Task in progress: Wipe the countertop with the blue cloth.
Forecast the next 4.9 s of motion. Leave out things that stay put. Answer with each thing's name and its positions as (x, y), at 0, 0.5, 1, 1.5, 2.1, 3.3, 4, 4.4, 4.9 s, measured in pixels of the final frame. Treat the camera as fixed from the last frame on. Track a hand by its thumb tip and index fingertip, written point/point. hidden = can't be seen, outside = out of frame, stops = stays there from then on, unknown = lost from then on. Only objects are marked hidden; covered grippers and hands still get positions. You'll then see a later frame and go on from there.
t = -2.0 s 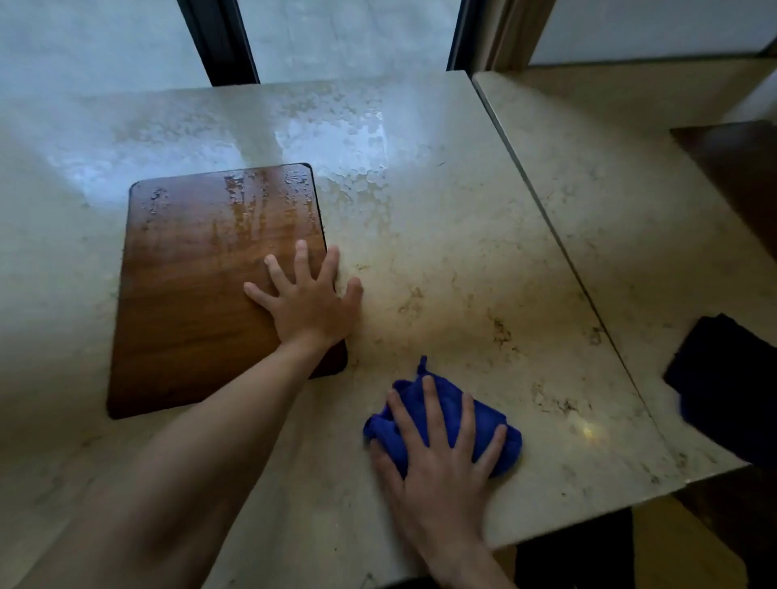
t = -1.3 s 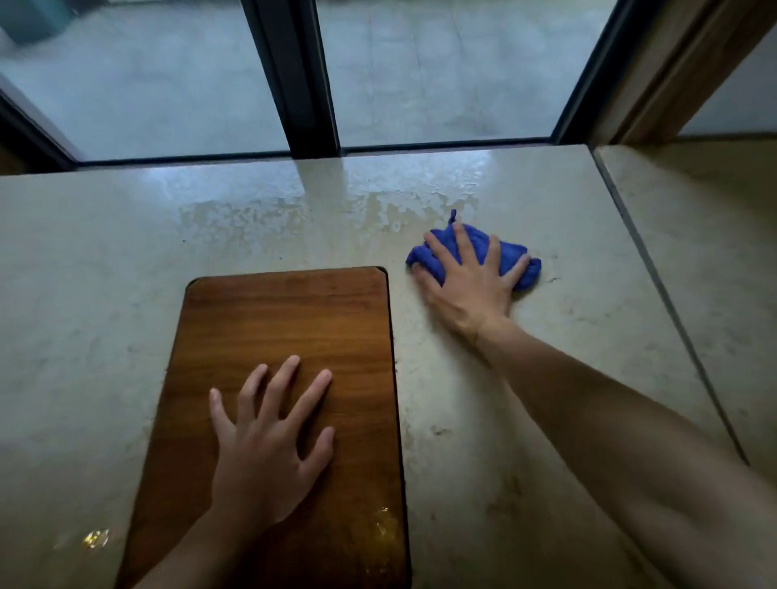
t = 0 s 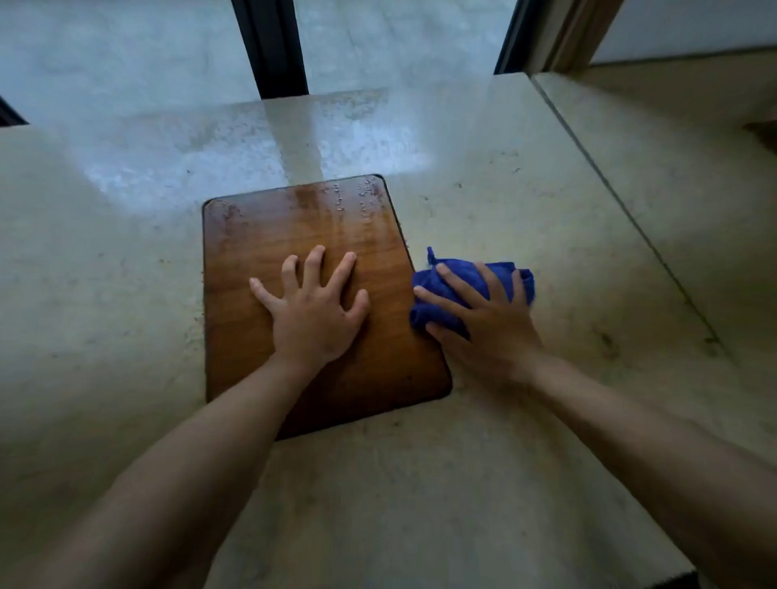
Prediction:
blue cloth: (471, 295) (501, 499) (423, 343) (368, 148) (317, 107) (375, 582) (289, 277) (290, 125) (221, 129)
left hand: (363, 294)/(349, 260) (367, 296)/(352, 260) (290, 280)/(284, 250) (225, 280)/(210, 248) (224, 277)/(208, 245) (113, 346)/(105, 317) (127, 321)/(119, 285) (134, 328)/(124, 289) (129, 323)/(121, 285)
right hand: (430, 327)/(420, 289) (431, 528)/(440, 467) (360, 354)/(376, 319) (322, 142)/(330, 126) (274, 121)/(280, 108) (289, 575)/(328, 510) (228, 285)/(247, 255) (241, 122)/(260, 109) (180, 148)/(188, 134)

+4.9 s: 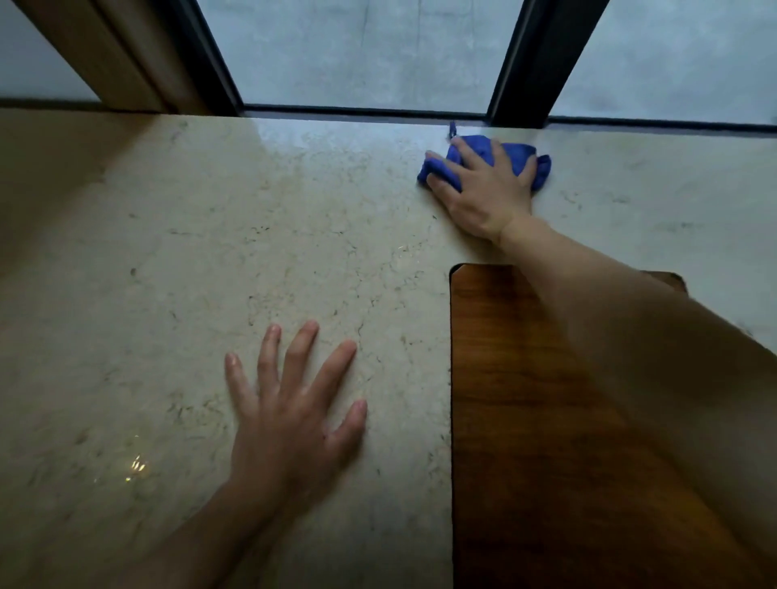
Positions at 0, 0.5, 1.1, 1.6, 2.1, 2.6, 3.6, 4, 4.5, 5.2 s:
blue cloth: (484, 165) (540, 538) outside (476, 344) (478, 132) (420, 232) outside (396, 417) (414, 143) (296, 353)
left hand: (356, 404)/(345, 347) (361, 399)/(347, 342) (364, 413)/(351, 352) (358, 412)/(349, 349) (362, 410)/(350, 348) (362, 400)/(351, 339) (160, 414)/(164, 343) (162, 414)/(166, 346) (175, 414)/(177, 344) (154, 406)/(161, 335)
right hand: (433, 183)/(433, 159) (466, 552)/(470, 482) outside (412, 316)/(437, 281) (422, 121)/(442, 116) (363, 254)/(370, 220) outside (332, 381)/(368, 342) (354, 134)/(381, 120) (241, 373)/(259, 327)

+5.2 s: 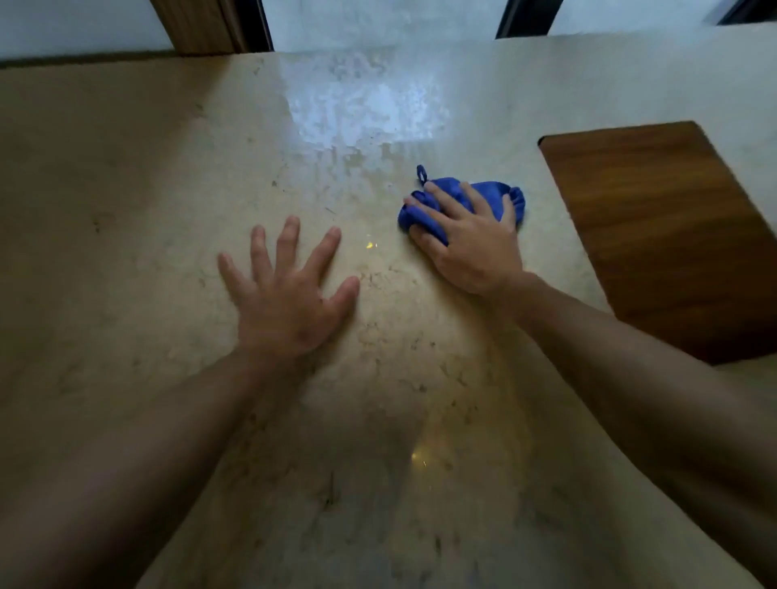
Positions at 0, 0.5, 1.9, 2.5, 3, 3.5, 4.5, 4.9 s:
blue cloth: (461, 209) (586, 563) (379, 51) (387, 211) outside (430, 549) (313, 63) (306, 183)
left hand: (352, 277)/(330, 226) (358, 282)/(334, 235) (354, 291)/(331, 240) (334, 273)/(325, 234) (207, 306)/(203, 267) (151, 317)/(136, 268) (163, 328)/(141, 273) (155, 317)/(139, 267)
right hand: (417, 237)/(412, 205) (509, 561)/(523, 498) (329, 53)/(341, 43) (337, 234)/(335, 205) outside/(437, 548) (352, 549)/(390, 486) (265, 69)/(279, 60) (258, 199)/(260, 171)

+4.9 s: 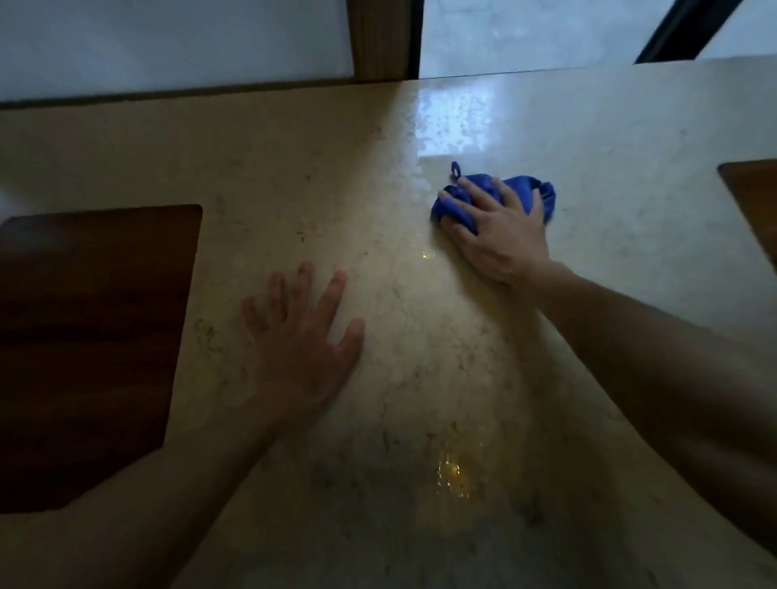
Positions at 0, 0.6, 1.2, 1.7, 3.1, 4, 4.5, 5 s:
blue cloth: (493, 204) outside (475, 415) (476, 118) outside (398, 121) (366, 130) (325, 548)
left hand: (357, 322)/(337, 274) (358, 321)/(338, 275) (361, 324)/(341, 273) (365, 336)/(344, 284) (220, 319)/(211, 273) (216, 327)/(207, 288) (209, 315)/(198, 270) (227, 489)/(218, 433)
right hand: (448, 218)/(443, 190) outside/(550, 582) (399, 416)/(430, 372) (424, 109)/(436, 95) outside (350, 110)/(362, 103) (323, 141)/(333, 128) outside/(258, 520)

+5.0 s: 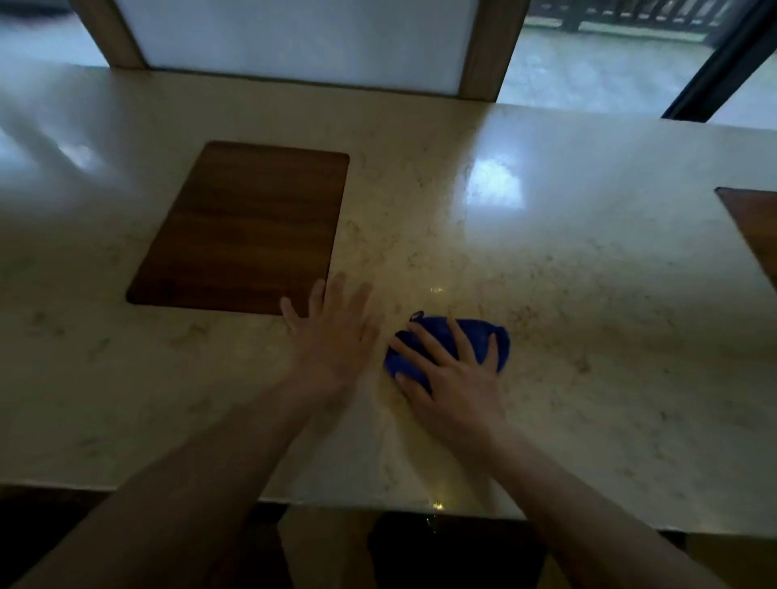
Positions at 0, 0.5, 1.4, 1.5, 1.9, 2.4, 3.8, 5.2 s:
blue cloth: (447, 350) (448, 512) outside outside hidden hidden hidden outside
left hand: (372, 317)/(365, 284) (392, 569)/(407, 490) outside outside unknown
right hand: (400, 372)/(396, 333) (430, 572)/(406, 487) outside outside unknown

